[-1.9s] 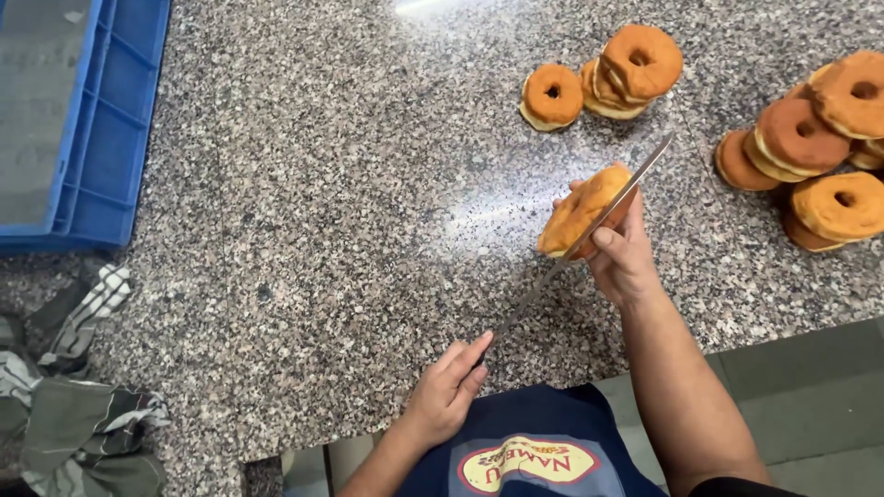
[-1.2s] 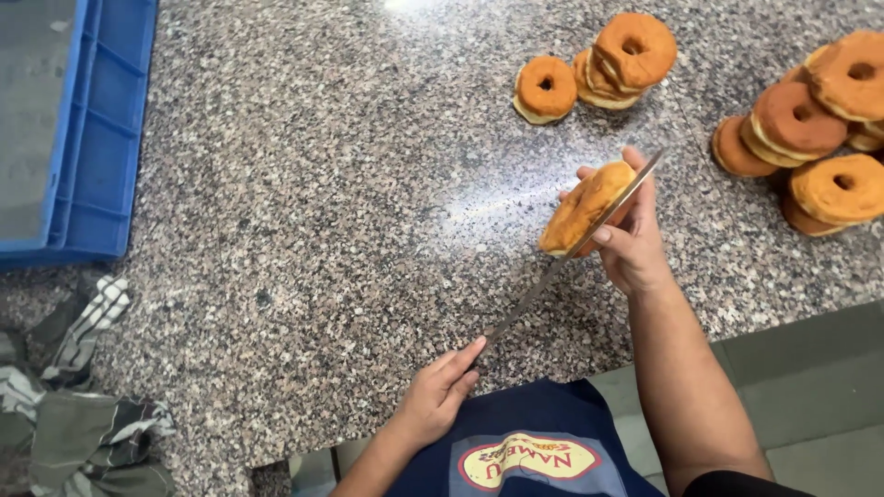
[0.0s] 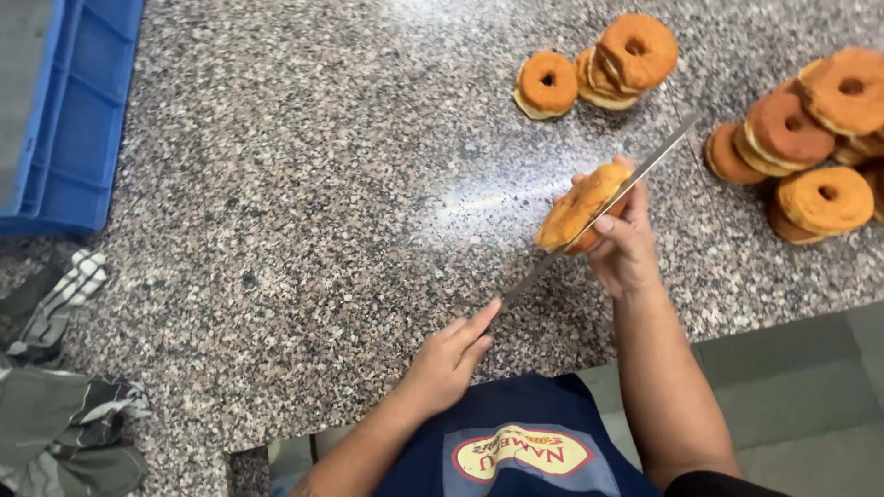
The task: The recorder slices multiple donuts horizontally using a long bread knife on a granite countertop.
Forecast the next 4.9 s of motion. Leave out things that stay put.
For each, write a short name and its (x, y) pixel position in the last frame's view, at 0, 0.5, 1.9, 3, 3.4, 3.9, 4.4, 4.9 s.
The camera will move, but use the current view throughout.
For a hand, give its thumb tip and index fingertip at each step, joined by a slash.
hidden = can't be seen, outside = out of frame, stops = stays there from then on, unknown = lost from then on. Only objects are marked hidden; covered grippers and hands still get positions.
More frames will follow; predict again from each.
long bread knife with black handle: (580, 233) (609, 186) (547, 254) (585, 204) (550, 256) (573, 216) (540, 262) (574, 226)
golden donut with one darker face: (586, 208) (575, 208) (590, 205) (568, 227) (588, 224) (564, 232) (574, 227) (569, 235)
left hand: (490, 342)/(498, 301) (506, 300)/(516, 259) (469, 347)/(477, 308) (499, 307)/(507, 269) (475, 342)/(483, 304) (498, 304)/(507, 267) (467, 345)/(475, 309) (500, 309)/(508, 273)
right hand: (597, 222)/(616, 155) (589, 215)/(583, 172) (629, 191)/(581, 177) (606, 206)/(555, 203) (627, 201)/(580, 193) (599, 211)/(550, 206) (609, 214)/(588, 190) (598, 226)/(585, 195)

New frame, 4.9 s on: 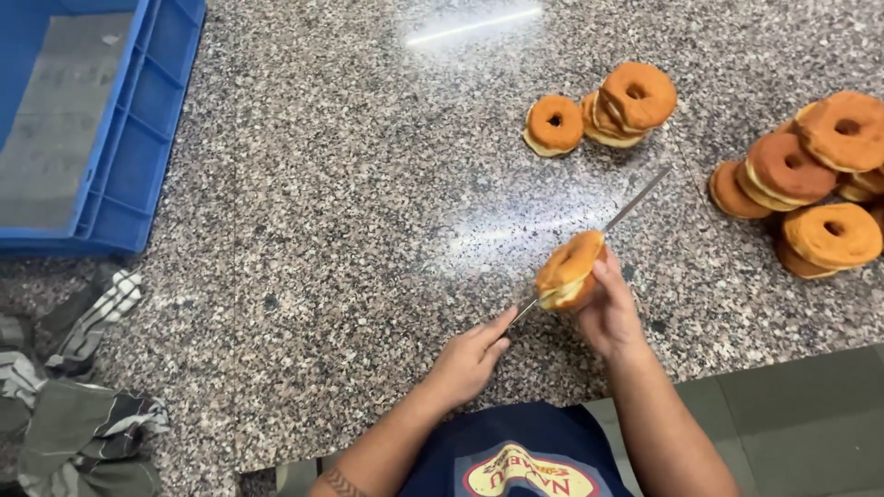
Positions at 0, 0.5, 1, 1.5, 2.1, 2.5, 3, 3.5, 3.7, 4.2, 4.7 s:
long bread knife with black handle: (575, 262) (553, 287) (600, 303) (443, 350) (359, 287) (428, 257) (578, 277) (413, 389) (665, 405) (561, 336) (552, 306)
golden donut with one darker face: (570, 271) (591, 263) (698, 220) (613, 168) (541, 102) (559, 112) stops
golden yellow-orange donut: (833, 235) (833, 235) (833, 235) (833, 235) (833, 235) (833, 235) (833, 235) (833, 235) (833, 235) (833, 235) (843, 210)
left hand: (504, 342)/(512, 306) (493, 363)/(500, 327) (531, 407)/(531, 370) (460, 416)/(442, 389) (357, 382)/(352, 364) (409, 307)/(407, 310) (558, 335)/(556, 315) (434, 450)/(420, 439) (609, 459)/(610, 429) (513, 391)/(511, 373) (509, 376)/(502, 358)
right hand: (596, 262)/(585, 234) (624, 260)/(597, 233) (740, 223)/(701, 195) (618, 162)/(605, 137) (533, 114)/(554, 66) (742, 342)/(767, 319) (809, 382)/(818, 364) (839, 370)/(825, 371) (785, 372)/(773, 371) (736, 378)/(725, 371) (806, 243)/(857, 208)

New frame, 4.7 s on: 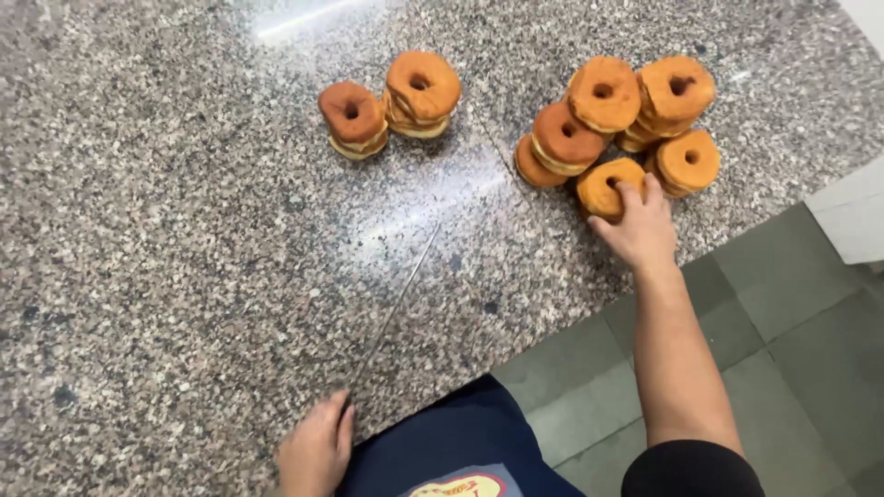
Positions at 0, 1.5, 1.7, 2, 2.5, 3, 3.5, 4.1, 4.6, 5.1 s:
long bread knife with black handle: (387, 326) (308, 310) (352, 283) (299, 350) (377, 295) (380, 308) (372, 323) (401, 239) (395, 283) (428, 269)
golden yellow-orange donut: (612, 186) (411, 279) (409, 273) (390, 273) (366, 261) (376, 250) (370, 251) (362, 268) (386, 268) (401, 278)
left hand: (349, 413)/(341, 394) (287, 431)/(280, 389) (299, 434)/(301, 390) (286, 441)/(279, 396) (316, 433)/(316, 392) (313, 438)/(317, 399) (304, 448)/(310, 411) (333, 374)/(335, 338) (320, 407)/(326, 371) (356, 378)/(363, 342)
right hand: (593, 220)/(622, 183) (417, 311)/(419, 241) (406, 308)/(413, 238) (394, 296)/(401, 231) (383, 266)/(386, 219) (386, 263)/(407, 198) (381, 261)/(398, 199) (373, 273)/(383, 225) (399, 269)/(407, 229) (418, 277)/(414, 240)

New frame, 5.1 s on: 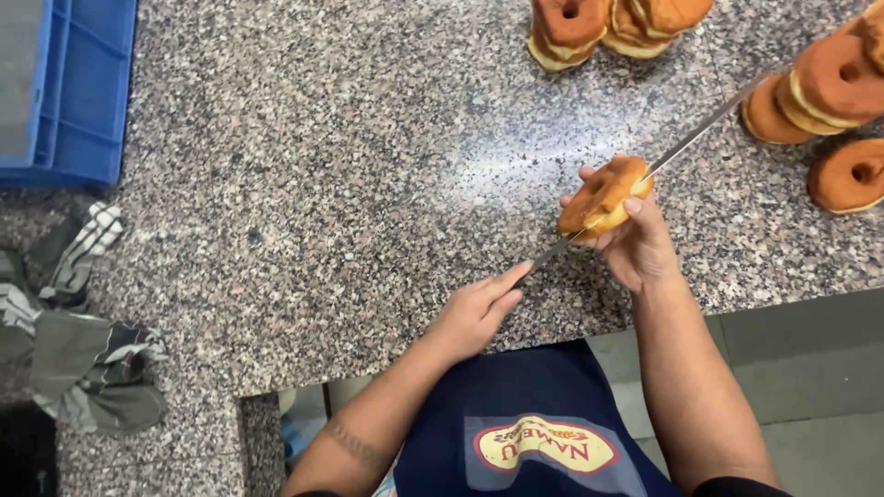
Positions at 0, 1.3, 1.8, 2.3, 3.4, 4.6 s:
long bread knife with black handle: (624, 196) (558, 269) (611, 229) (572, 236) (578, 245) (485, 267)
golden yellow-orange donut: (605, 199) (632, 221) (604, 235) (590, 230) (664, 223) (547, 219)
left hand: (519, 292)/(529, 260) (466, 354)/(476, 321) (512, 311)/(522, 276) (492, 322)/(498, 287) (495, 323)/(507, 290) (413, 353)/(420, 318)
right hand: (626, 202)/(615, 161) (688, 211)/(632, 179) (651, 218)/(610, 192) (628, 203)/(572, 195) (717, 200)/(659, 183) (588, 203)/(549, 175)

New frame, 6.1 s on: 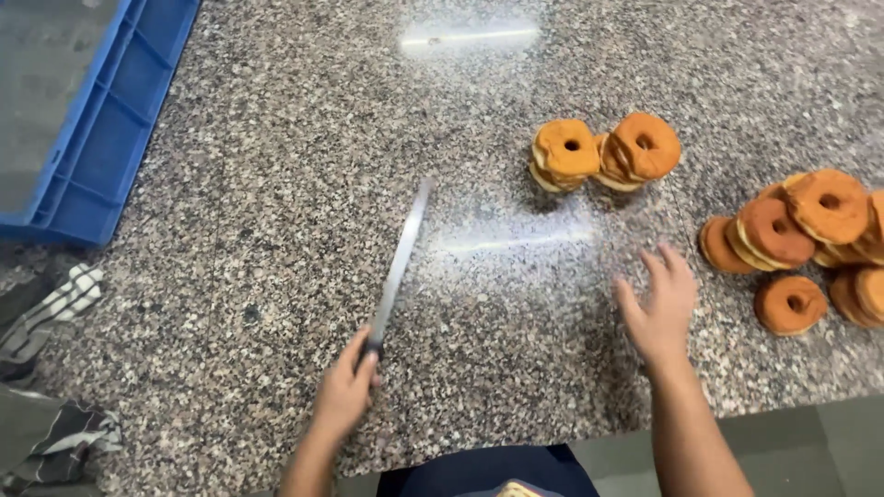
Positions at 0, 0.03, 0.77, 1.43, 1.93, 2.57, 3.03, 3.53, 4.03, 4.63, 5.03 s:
long bread knife with black handle: (395, 276) (390, 274) (540, 318) (499, 413) (621, 399) (556, 351) (520, 305) (524, 304) (538, 317) (575, 320) (588, 316)
orange-brown donut: (790, 305) (790, 305) (790, 305) (790, 305) (790, 305) (787, 284) (620, 339) (600, 313) (584, 298) (584, 281) (601, 280)
left hand: (373, 357)/(366, 327) (370, 344)/(365, 314) (509, 404)/(511, 366) (501, 486)/(489, 490) (556, 460)/(569, 438) (510, 441)/(510, 413) (485, 416)/(473, 395) (452, 411)/(455, 371) (468, 412)/(472, 374) (485, 421)/(491, 383) (491, 417)/(498, 380)
right hand: (619, 284)/(645, 254) (633, 308)/(659, 281) (757, 447)/(779, 427) outside/(721, 484) outside/(702, 480) (750, 297)/(789, 288) (620, 376)/(623, 335) (586, 334)/(619, 285) (620, 297)/(579, 273) (610, 290)/(593, 243) (626, 293)/(613, 240)

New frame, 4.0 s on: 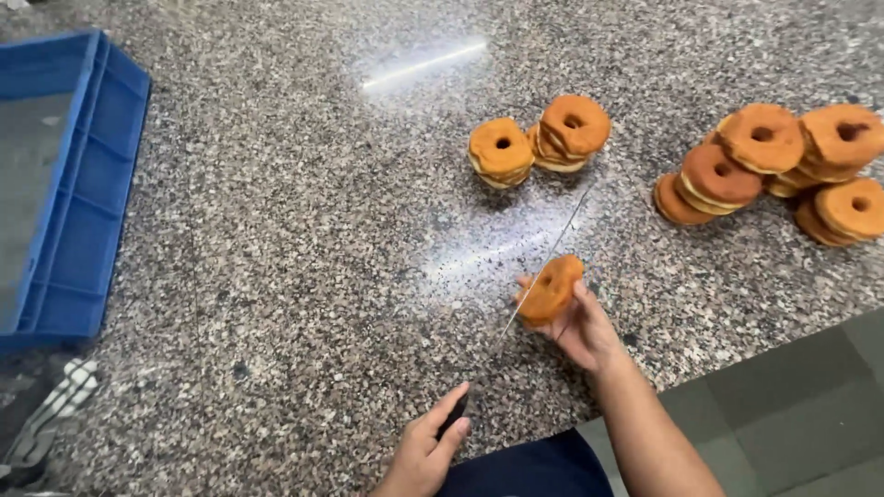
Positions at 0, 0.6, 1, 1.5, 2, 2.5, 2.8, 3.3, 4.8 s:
long bread knife with black handle: (514, 318) (544, 312) (554, 306) (528, 348) (580, 287) (572, 322) (613, 264) (588, 294) (544, 363)
orange-brown donut: (550, 290) (542, 273) (554, 268) (577, 258) (579, 265) (592, 277) (587, 282) (577, 294) (585, 317)
left hand: (463, 424)/(463, 387) (476, 429)/(478, 391) (481, 424)/(483, 386) (453, 452)/(459, 418) (498, 396)/(502, 364) (499, 421)/(503, 388) (535, 376)/(535, 343) (514, 396)/(514, 363) (476, 463)/(477, 425)
right hand: (579, 281)/(544, 267) (562, 276)/(547, 236) (576, 275)/(561, 229) (593, 263)/(597, 219) (592, 268)/(589, 227) (610, 279)/(603, 239) (608, 280)/(595, 245) (605, 289)/(577, 270) (616, 292)/(594, 271)

